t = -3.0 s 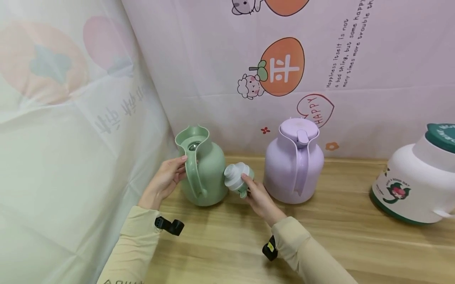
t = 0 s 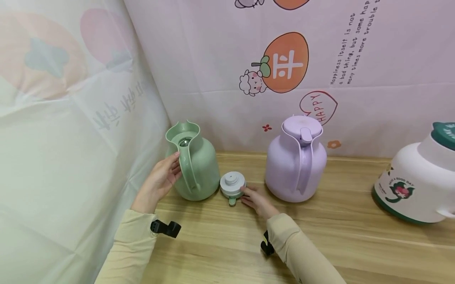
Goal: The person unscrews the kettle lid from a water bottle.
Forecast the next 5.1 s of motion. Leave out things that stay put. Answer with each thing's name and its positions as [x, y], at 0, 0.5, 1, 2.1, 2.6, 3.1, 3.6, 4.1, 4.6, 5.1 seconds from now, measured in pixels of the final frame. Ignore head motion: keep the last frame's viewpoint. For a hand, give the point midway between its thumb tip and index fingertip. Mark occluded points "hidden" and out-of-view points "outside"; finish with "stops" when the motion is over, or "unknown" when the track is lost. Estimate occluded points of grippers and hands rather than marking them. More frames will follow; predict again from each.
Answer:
purple kettle lid: [302, 128] [302, 128] [302, 128] [302, 128] [302, 128] [302, 128] [301, 128] [300, 129] [298, 129] [289, 129]
left hand: [187, 153] [178, 150] [181, 144] [246, 167] [283, 177] [299, 167] [305, 157] [308, 155] [307, 157] [297, 158]
right hand: [248, 188] [248, 190] [251, 191] [295, 166] [317, 119] [313, 119] [306, 124] [308, 126] [305, 126] [297, 127]

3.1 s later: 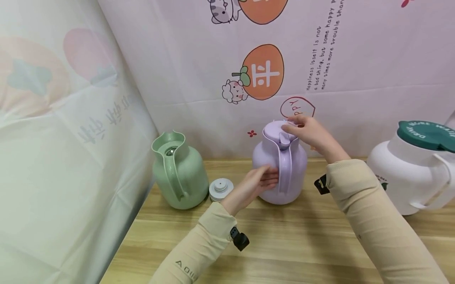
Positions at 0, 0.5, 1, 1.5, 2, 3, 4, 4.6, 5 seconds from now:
purple kettle lid: [281, 132] [281, 132] [280, 132] [278, 132] [269, 133] stops
purple kettle: [280, 168] [280, 168] [280, 169] [278, 169] [271, 170] [270, 171] stops
left hand: [279, 168] [283, 158] [285, 157] [285, 159] [276, 160] [276, 162] [276, 162] [271, 167] [275, 166]
right hand: [289, 122] [283, 127] [285, 129] [283, 129] [275, 130] [272, 132] stops

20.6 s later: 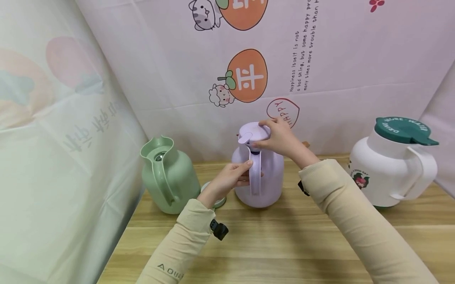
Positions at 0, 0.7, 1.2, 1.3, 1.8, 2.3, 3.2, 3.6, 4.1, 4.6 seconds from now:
purple kettle lid: [255, 134] [255, 134] [254, 133] [254, 133] [253, 133] [253, 130] [276, 124] [292, 135] [297, 150] [298, 154]
right hand: [261, 135] [264, 133] [257, 128] [255, 130] [255, 132] [257, 124] [291, 115] [305, 126] [307, 143] [306, 146]

